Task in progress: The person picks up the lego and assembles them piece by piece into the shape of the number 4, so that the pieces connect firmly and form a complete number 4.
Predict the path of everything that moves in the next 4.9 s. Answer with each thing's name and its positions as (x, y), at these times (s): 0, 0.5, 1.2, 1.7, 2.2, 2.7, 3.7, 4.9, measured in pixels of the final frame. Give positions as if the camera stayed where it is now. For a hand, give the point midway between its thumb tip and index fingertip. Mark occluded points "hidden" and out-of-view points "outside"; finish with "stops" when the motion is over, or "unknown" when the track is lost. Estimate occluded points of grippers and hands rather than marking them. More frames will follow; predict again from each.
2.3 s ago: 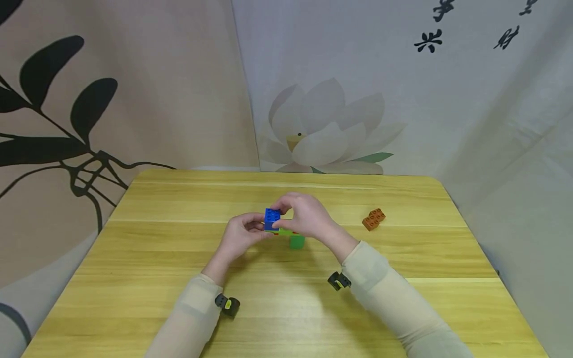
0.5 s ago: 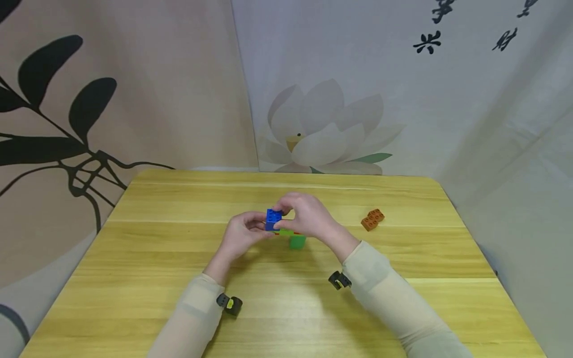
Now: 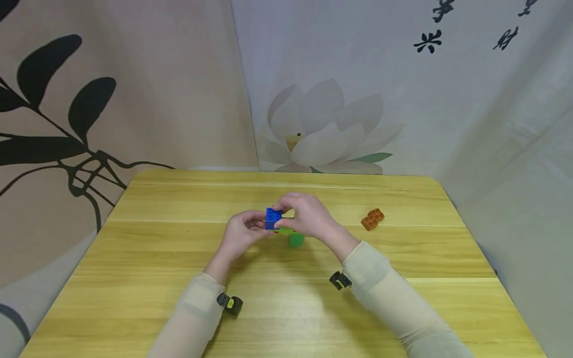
right hand: (269, 219) (270, 219) (284, 211) (306, 216) (335, 225) (358, 227) (375, 216) (371, 216)

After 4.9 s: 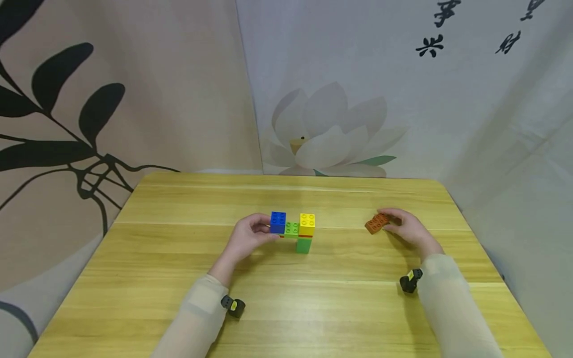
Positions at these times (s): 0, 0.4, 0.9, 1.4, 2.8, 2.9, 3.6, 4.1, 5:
brown square lego brick: (381, 220) (382, 221) (384, 223) (385, 224) (366, 212) (360, 211) (336, 211) (321, 211) (308, 214)
right hand: (375, 219) (378, 220) (380, 223) (381, 224) (361, 212) (357, 211) (332, 212) (315, 212) (303, 215)

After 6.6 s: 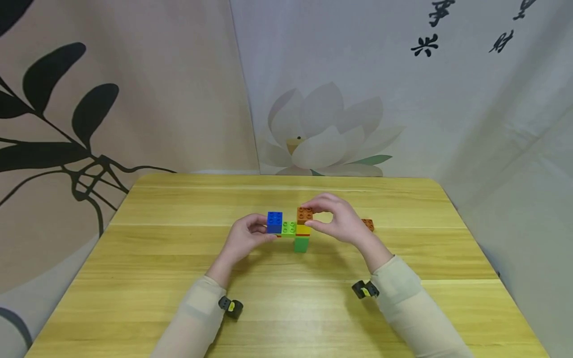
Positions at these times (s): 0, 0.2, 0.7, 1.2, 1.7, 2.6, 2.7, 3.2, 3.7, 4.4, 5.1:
right hand: (299, 215) (299, 215) (299, 215) (298, 215) (299, 216) (321, 219) (325, 220) (347, 219) (360, 219) stops

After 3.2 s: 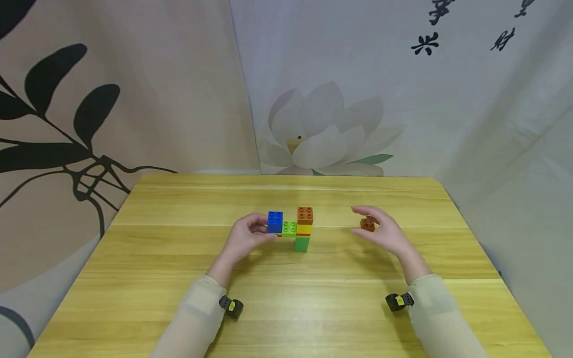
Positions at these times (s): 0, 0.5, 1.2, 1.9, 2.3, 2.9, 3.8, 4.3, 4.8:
brown square lego brick: (367, 225) (367, 225) (367, 225) (368, 225) (368, 225) (368, 226) (359, 220) (343, 210) (329, 205)
right hand: (347, 219) (361, 219) (363, 222) (363, 223) (363, 223) (363, 223) (356, 218) (340, 209) (326, 204)

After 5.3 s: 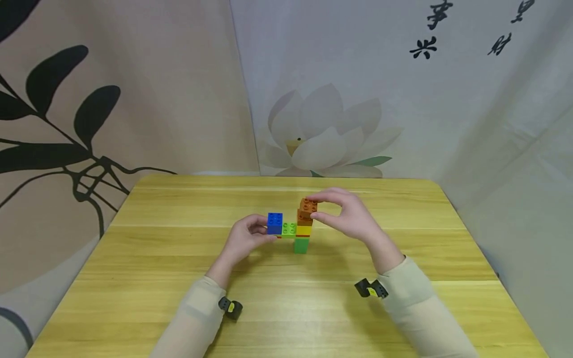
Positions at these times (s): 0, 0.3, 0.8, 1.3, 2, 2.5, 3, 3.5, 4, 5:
brown square lego brick: (308, 207) (294, 211) (280, 214) stops
right hand: (304, 207) (289, 211) (275, 214) stops

